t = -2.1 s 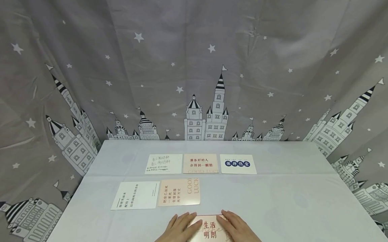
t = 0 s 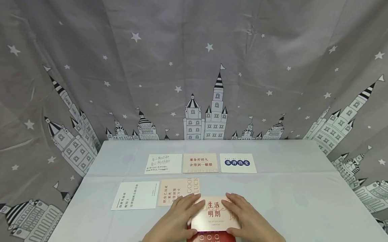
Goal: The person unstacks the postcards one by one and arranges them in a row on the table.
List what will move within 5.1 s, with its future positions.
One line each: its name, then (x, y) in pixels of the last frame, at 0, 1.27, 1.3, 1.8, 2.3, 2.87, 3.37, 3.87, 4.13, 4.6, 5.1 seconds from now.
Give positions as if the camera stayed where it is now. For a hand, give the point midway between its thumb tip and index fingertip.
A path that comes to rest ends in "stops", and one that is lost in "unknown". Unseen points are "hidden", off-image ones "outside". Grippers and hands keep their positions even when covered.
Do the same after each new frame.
peach postcard with red 生活明朗 text: (213, 212) (216, 198) (216, 198) (217, 194) (219, 192) stops
left hand: (194, 215) (196, 201) (196, 201) (198, 198) unknown
right hand: (217, 215) (218, 200) (218, 200) (219, 196) (222, 193) (223, 191) (223, 190) stops

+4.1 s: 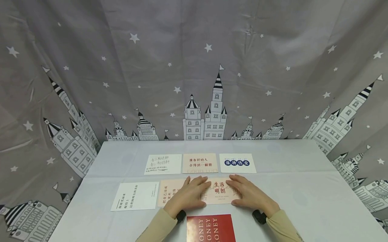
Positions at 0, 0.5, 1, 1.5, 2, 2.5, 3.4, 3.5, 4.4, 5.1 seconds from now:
left hand: (201, 192) (200, 193) (199, 192) (193, 195) (189, 203) (186, 223) (192, 232) (192, 232) (195, 235) (196, 233)
right hand: (222, 191) (222, 191) (221, 188) (218, 192) (218, 198) (216, 219) (209, 232) stops

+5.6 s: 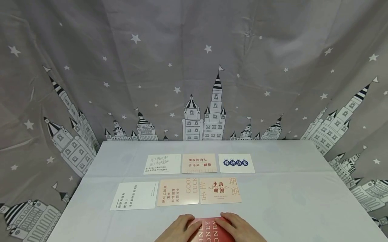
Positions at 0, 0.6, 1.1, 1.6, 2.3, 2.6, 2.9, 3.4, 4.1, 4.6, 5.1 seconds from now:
red MONEY postcard: (210, 232) (210, 232) (210, 231) (213, 227) (222, 216) (226, 211) (232, 207) (239, 202) (250, 196) (257, 192) (261, 190)
left hand: (196, 234) (197, 236) (197, 235) (198, 228) (202, 216) (206, 212) (211, 208) (219, 202) (231, 196) (236, 193) (242, 191)
right hand: (207, 234) (206, 237) (206, 235) (210, 230) (221, 216) (226, 212) (232, 208) (239, 203) (251, 197) (256, 193) (260, 191)

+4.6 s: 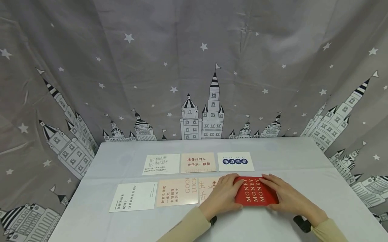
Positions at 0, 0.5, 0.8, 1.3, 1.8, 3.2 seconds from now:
red MONEY postcard: (256, 191) (261, 189) (263, 188) (267, 186) stops
left hand: (236, 192) (241, 190) (244, 189) (248, 188) (249, 187) (238, 187)
right hand: (255, 192) (260, 190) (262, 189) (265, 188) stops

